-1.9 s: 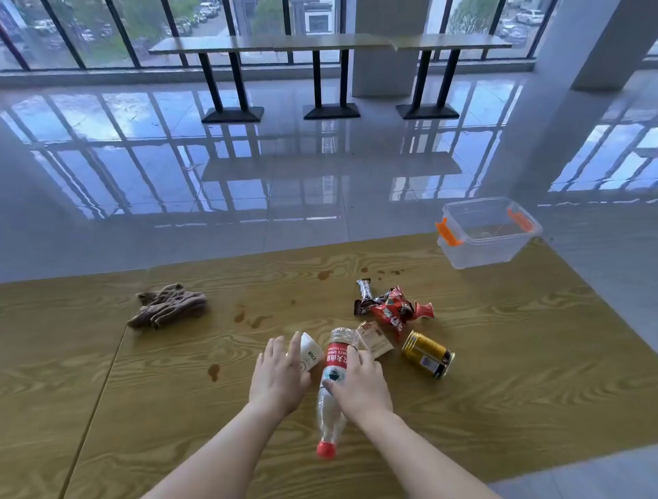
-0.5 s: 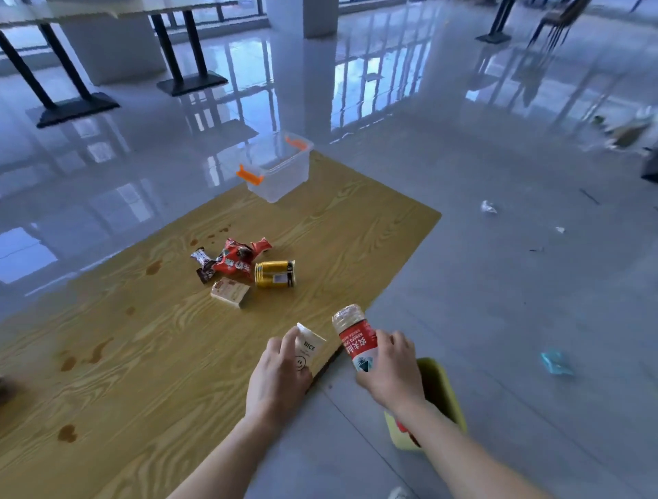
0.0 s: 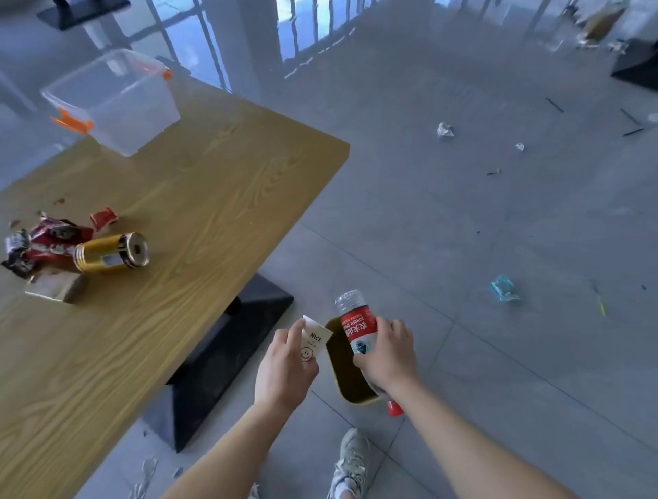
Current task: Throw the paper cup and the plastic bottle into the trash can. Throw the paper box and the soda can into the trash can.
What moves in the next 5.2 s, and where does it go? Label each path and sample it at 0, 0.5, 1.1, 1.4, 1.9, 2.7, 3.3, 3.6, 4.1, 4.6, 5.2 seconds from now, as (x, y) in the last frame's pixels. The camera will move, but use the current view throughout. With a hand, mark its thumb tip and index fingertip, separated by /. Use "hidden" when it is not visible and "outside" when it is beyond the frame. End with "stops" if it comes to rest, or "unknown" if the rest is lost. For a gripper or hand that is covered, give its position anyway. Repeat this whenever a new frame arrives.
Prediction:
white paper cup: (311, 340) (341, 338) (354, 340) (353, 344) (344, 344) stops
plastic bottle with red label: (365, 345) (374, 354) (363, 360) (358, 364) (357, 358) stops
small beige paper box: (54, 285) (54, 285) (54, 285) (54, 285) (54, 285) (54, 285) (54, 285) (54, 285) (63, 276) (70, 281) (104, 280)
gold soda can: (111, 253) (111, 253) (111, 253) (111, 253) (111, 253) (111, 253) (111, 253) (111, 253) (101, 254) (117, 260) (158, 264)
left hand: (315, 357)/(304, 318) (345, 345)/(338, 322) (345, 346)/(350, 335) (345, 348)/(349, 338) (345, 339)/(346, 322) (299, 317)/(282, 270) (74, 339)/(27, 298) (45, 322)/(7, 282) (67, 301)/(58, 274) (64, 302)/(64, 275) (103, 308)/(97, 281)
right hand: (353, 353)/(375, 321) (363, 348)/(382, 331) (361, 355)/(368, 350) (360, 358)/(366, 352) (356, 350)/(365, 336) (314, 300)/(320, 260) (133, 281)/(129, 238) (98, 274)/(82, 240) (110, 271)/(86, 232) (125, 271)/(105, 235) (163, 278)/(151, 235)

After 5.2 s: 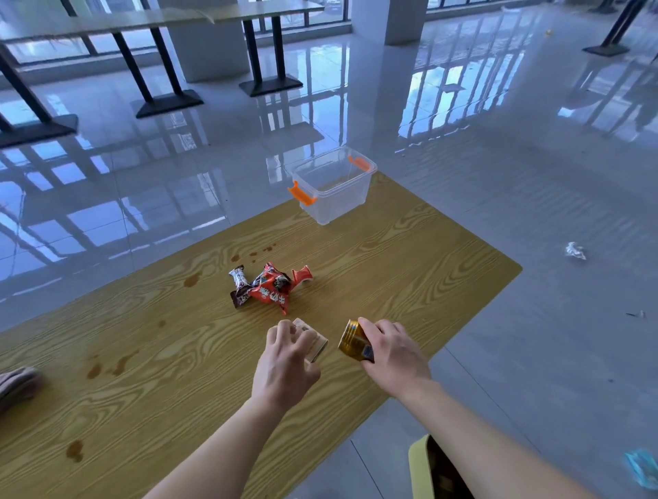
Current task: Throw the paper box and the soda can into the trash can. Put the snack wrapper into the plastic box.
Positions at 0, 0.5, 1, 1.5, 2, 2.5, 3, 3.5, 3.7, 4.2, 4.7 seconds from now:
small beige paper box: (311, 340) (432, 372) (523, 453) (482, 472) (470, 477) hidden hidden hidden hidden hidden hidden
gold soda can: (359, 342) (475, 397) (567, 482) outside outside (474, 489) hidden hidden hidden hidden hidden
left hand: (312, 369)/(312, 342) (434, 402)/(440, 371) (531, 481)/(534, 451) (485, 498)/(489, 472) (464, 486)/(472, 475) (460, 484)/(467, 469) (473, 482)/(469, 447) (511, 482)/(503, 434) (535, 482)/(521, 425) (487, 430)/(467, 365) (363, 347)/(337, 292)
right hand: (362, 357)/(362, 316) (471, 418)/(482, 372) (562, 498)/(579, 460) outside/(523, 496) outside/(494, 497) (471, 496)/(484, 482) (481, 486)/(492, 468) (516, 491)/(532, 460) (541, 491)/(557, 455) (531, 434)/(548, 384) (413, 324)/(427, 279)

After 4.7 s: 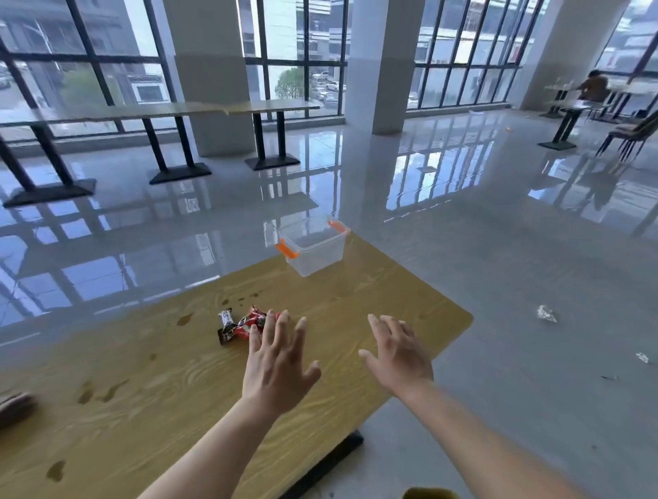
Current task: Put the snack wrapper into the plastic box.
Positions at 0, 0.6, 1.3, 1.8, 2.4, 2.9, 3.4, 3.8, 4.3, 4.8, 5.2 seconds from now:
clear plastic box with orange latches: (313, 246) (313, 246) (311, 244) (311, 248) (280, 250) (213, 283) (150, 373) (137, 402) (123, 419) stops
left hand: (318, 363)/(301, 319) (280, 299)/(268, 266) (301, 239)/(284, 224) (294, 242)/(284, 228) (258, 252)/(249, 231) (182, 301)/(164, 277) (98, 420)/(56, 395) (81, 460)/(37, 436) (68, 488)/(21, 469) (157, 371)/(139, 348) (241, 325)/(233, 304)
right hand: (361, 347)/(373, 312) (317, 283)/(330, 259) (336, 230)/(337, 212) (338, 219)/(335, 218) (311, 224)/(304, 216) (246, 246)/(235, 240) (188, 313)/(181, 311) (182, 340)/(166, 333) (170, 361)/(147, 345) (203, 329)/(197, 314) (273, 299)/(264, 291)

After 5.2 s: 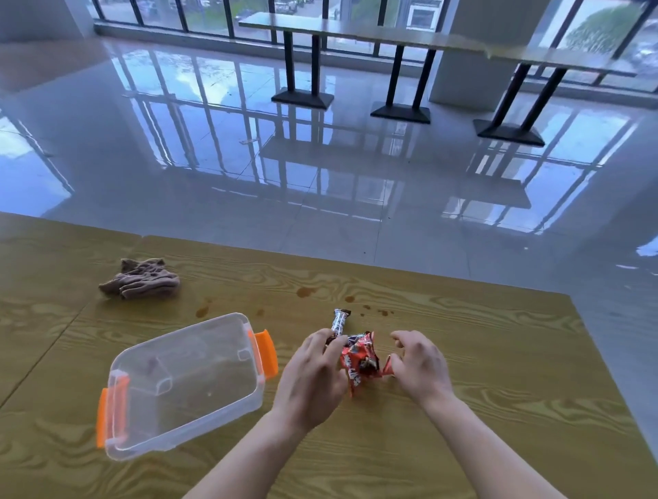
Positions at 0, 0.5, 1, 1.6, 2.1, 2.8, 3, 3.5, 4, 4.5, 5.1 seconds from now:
large red snack wrapper: (360, 358) (370, 353) (363, 363) (262, 342) (183, 386) (174, 393) stops
small red snack wrapper: (389, 365) (390, 366) (394, 364) (301, 325) (219, 365) (220, 377) stops
brown and white snack bar wrapper: (339, 322) (339, 322) (339, 322) (339, 322) (339, 322) (339, 322) (339, 322) (339, 322) (342, 320) (344, 321) (307, 297)
brown and white snack bar wrapper: (339, 343) (339, 343) (339, 343) (339, 343) (339, 343) (339, 343) (339, 343) (339, 343) (351, 339) (347, 344) (334, 327)
left hand: (338, 373)/(345, 338) (370, 378)/(376, 335) (359, 374)/(374, 345) (266, 363)/(264, 318) (168, 392)/(175, 350) (190, 383)/(195, 345) (218, 369)/(220, 332) (319, 326)/(322, 299) (340, 324)/(337, 313) (328, 332)/(336, 319) (288, 318)/(301, 302)
right hand: (397, 354)/(392, 333) (390, 368)/(389, 347) (401, 362)/(391, 361) (302, 332)/(291, 312) (223, 365)/(204, 364) (231, 352)/(214, 341) (251, 336)/(241, 322) (354, 326)/(344, 316) (353, 339)/(351, 331) (363, 342)/(358, 345) (365, 330)/(358, 330)

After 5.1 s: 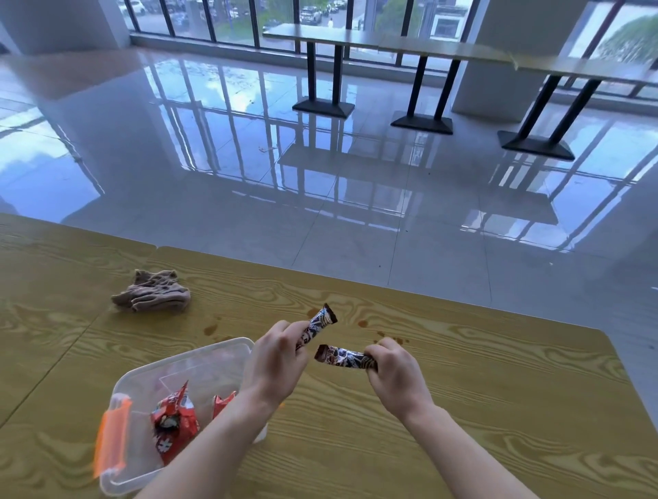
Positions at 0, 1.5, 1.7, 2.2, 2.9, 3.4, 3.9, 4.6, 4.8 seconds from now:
clear plastic box with orange latches: (185, 415) (185, 415) (185, 415) (189, 413) (215, 391) (306, 374) (442, 373) (535, 337) (544, 330)
brown and white snack bar wrapper: (317, 325) (531, 313) stops
brown and white snack bar wrapper: (344, 358) (261, 393) (560, 341) stops
left hand: (296, 348)/(310, 331) (155, 441)/(156, 414) (126, 443)/(120, 412) (118, 425)/(111, 402) (144, 400)/(142, 371) (246, 363)/(246, 339) (381, 342)/(385, 326) (480, 311)/(474, 309) (489, 308)/(486, 308)
right hand: (377, 363)/(369, 363) (229, 396)/(227, 394) (246, 382)/(241, 373) (252, 371)/(251, 366) (286, 352)/(285, 354) (379, 354)/(378, 353) (516, 374)/(513, 375) (602, 337)/(596, 340) (607, 330)/(600, 332)

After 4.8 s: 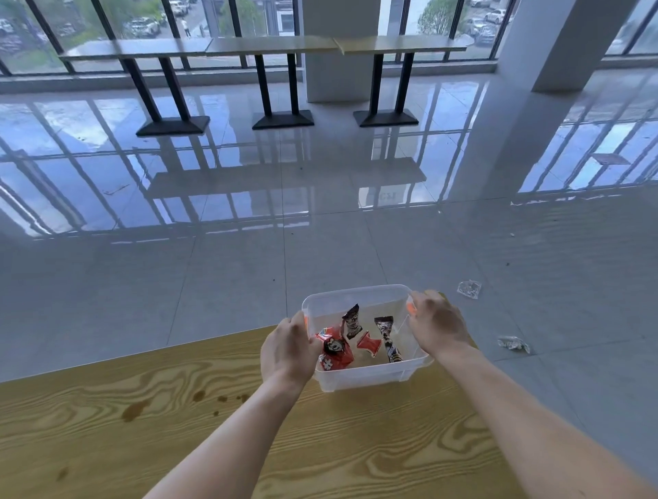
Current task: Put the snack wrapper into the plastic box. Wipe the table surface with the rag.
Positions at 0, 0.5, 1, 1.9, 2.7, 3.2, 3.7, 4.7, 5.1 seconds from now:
clear plastic box with orange latches: (363, 337) (369, 327) (369, 328) (363, 355) hidden hidden hidden hidden hidden
left hand: (310, 333)/(305, 336) (319, 324)/(313, 324) (330, 328)/(314, 293) (188, 395)/(154, 343) outside outside outside outside outside
right hand: (422, 308)/(418, 311) (422, 299)/(420, 300) (421, 307)/(418, 299) (249, 366)/(255, 331) outside outside outside outside outside

